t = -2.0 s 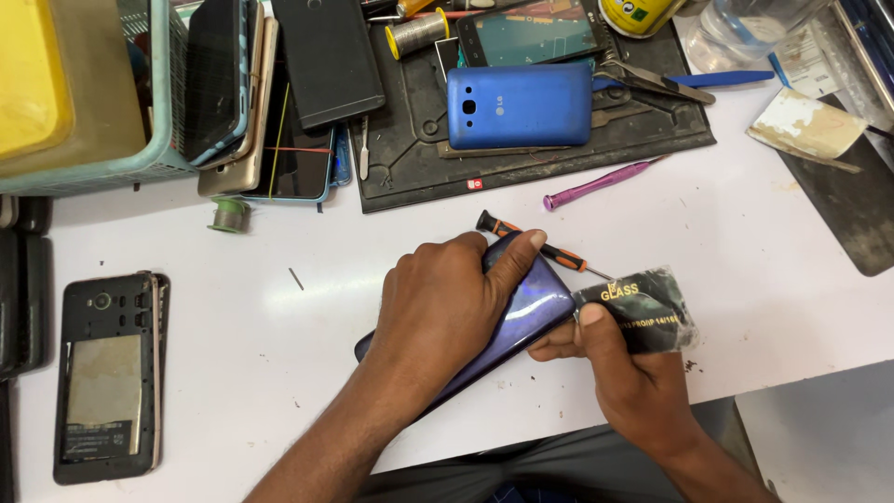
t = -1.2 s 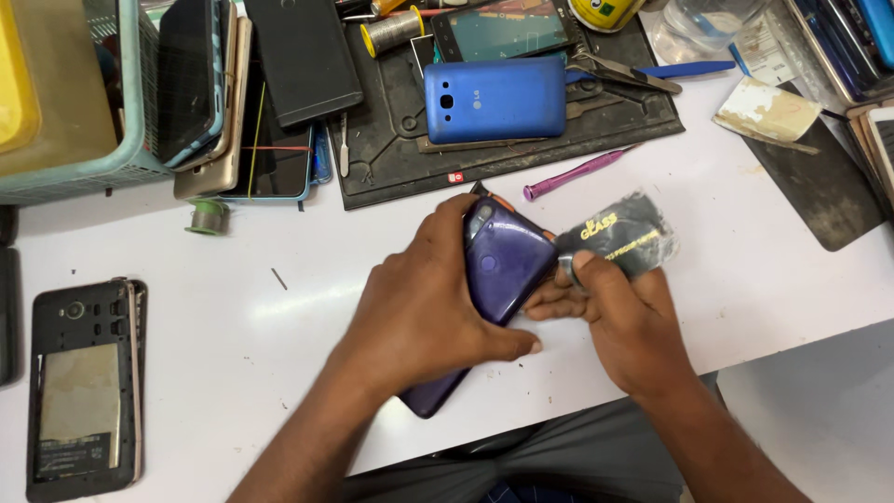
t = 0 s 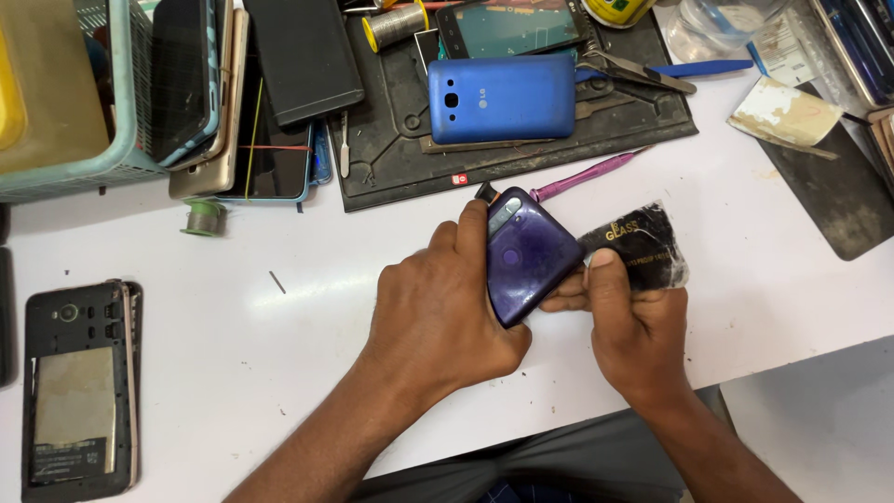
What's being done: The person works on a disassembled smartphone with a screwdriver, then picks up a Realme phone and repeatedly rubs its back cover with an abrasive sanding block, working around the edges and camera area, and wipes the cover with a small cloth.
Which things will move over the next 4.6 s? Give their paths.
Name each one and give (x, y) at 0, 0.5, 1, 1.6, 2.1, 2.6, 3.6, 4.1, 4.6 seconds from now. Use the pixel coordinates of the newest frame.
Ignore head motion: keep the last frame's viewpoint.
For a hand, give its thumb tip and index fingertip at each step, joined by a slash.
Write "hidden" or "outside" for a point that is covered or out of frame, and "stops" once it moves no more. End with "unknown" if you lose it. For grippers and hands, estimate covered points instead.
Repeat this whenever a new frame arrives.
black card labelled GLASS: (633, 250) (629, 243) (631, 251) (624, 254) (632, 246) (634, 241) (614, 262) (606, 270) (628, 257)
left hand: (501, 325)/(465, 204) (498, 325)/(465, 207) (499, 323)/(470, 210) (507, 314)/(467, 207) (518, 315)/(480, 223) (512, 321)/(480, 230) (513, 306)/(468, 212) (530, 289)/(469, 228) (516, 315)/(466, 218)
right hand: (602, 253)/(562, 266) (596, 251)/(557, 275) (601, 256)/(561, 275) (593, 258)/(552, 275) (593, 255)/(555, 281) (602, 257)/(561, 282) (586, 263)/(550, 285) (578, 272)/(544, 295) (602, 266)/(554, 282)

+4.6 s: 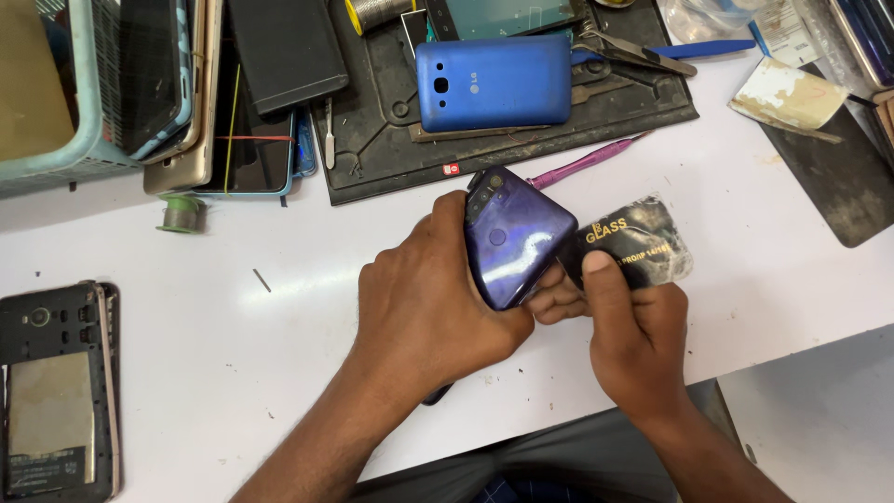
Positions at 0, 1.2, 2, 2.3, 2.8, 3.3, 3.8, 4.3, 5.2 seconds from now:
purple Realme smartphone: (492, 279) (502, 296) (513, 288) (499, 279) (485, 261) (472, 244) (463, 237) (461, 233) (469, 237)
black card labelled GLASS: (627, 247) (673, 272) (670, 281) (699, 255) (643, 302) (640, 351) (622, 360) (615, 367) (617, 318)
left hand: (512, 309)/(460, 210) (523, 345)/(485, 232) (530, 332)/(482, 223) (548, 255)/(511, 222) (512, 200)/(492, 206) (505, 193)/(479, 206) (500, 193)/(464, 199) (503, 190)/(457, 190) (505, 191)/(475, 200)
right hand: (600, 257)/(551, 274) (624, 282)/(593, 275) (611, 287)/(596, 280) (653, 265)/(611, 268) (577, 329)/(556, 334) (570, 362)/(562, 359) (558, 371)/(558, 366) (551, 361)/(553, 355) (555, 343)/(545, 338)

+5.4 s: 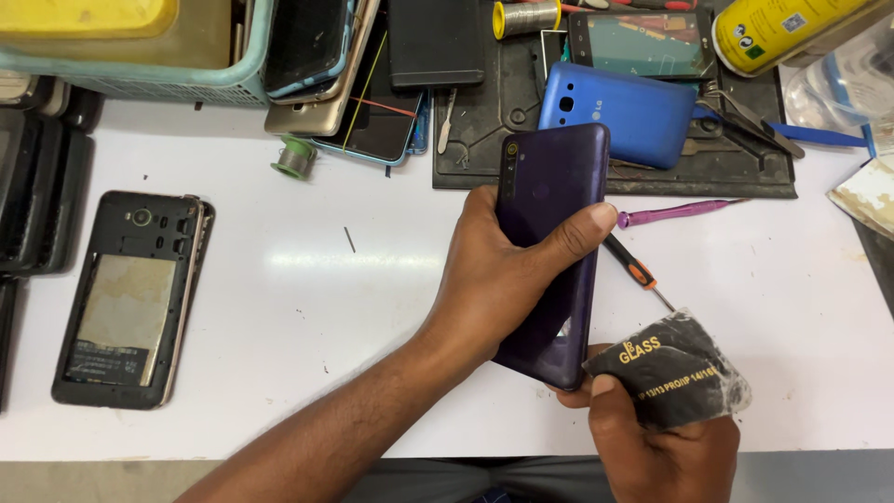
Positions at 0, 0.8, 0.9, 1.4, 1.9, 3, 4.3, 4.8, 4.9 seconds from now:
purple Realme smartphone: (550, 254) (542, 259) (542, 261) (555, 249) (509, 236) (488, 299) (477, 312) (481, 321) (485, 319)
black card labelled GLASS: (668, 370) (696, 297) (688, 299) (631, 308) (665, 318) (635, 489) outside outside (563, 502)
left hand: (604, 217)/(550, 223) (571, 195)/(554, 216) (574, 197)/(556, 215) (573, 235)/(562, 196) (505, 232)/(544, 193) (505, 267)/(498, 244) (430, 251)/(504, 267) (433, 247)/(519, 282) (438, 246)/(523, 281)
right hand: (604, 387)/(593, 377) (679, 314)/(607, 273) (690, 318)/(604, 288) (641, 316)/(632, 313) (640, 322)/(629, 313) (586, 451)/(575, 415) (559, 482)/(553, 441) (554, 454)/(555, 430) (553, 456)/(557, 439)

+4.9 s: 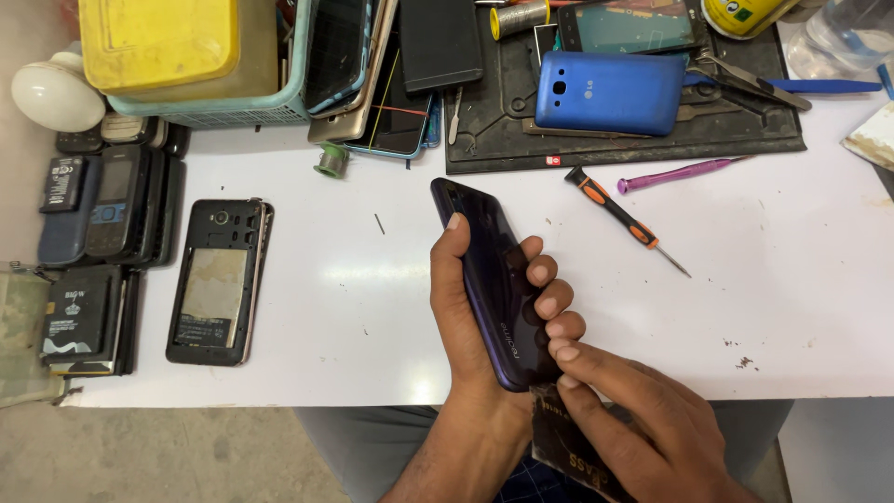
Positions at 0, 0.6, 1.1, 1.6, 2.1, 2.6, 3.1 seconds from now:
purple Realme smartphone: (497, 284) (504, 283) (510, 288) (526, 273) (528, 261) (553, 221) (545, 228)
black card labelled GLASS: (574, 440) (582, 446) (597, 453) (630, 441) (631, 341) (669, 285) (640, 300)
left hand: (450, 221)/(532, 248) (447, 219)/(546, 250) (453, 221)/(564, 251) (488, 204)/(537, 227) (459, 188)/(507, 214) (503, 113)/(511, 196) (494, 110)/(513, 193)
right hand: (566, 402)/(565, 383) (577, 402)/(573, 392) (583, 410)/(590, 406) (577, 380)/(621, 372) (588, 312)/(609, 301) (625, 280)/(638, 237) (606, 267)/(614, 251)

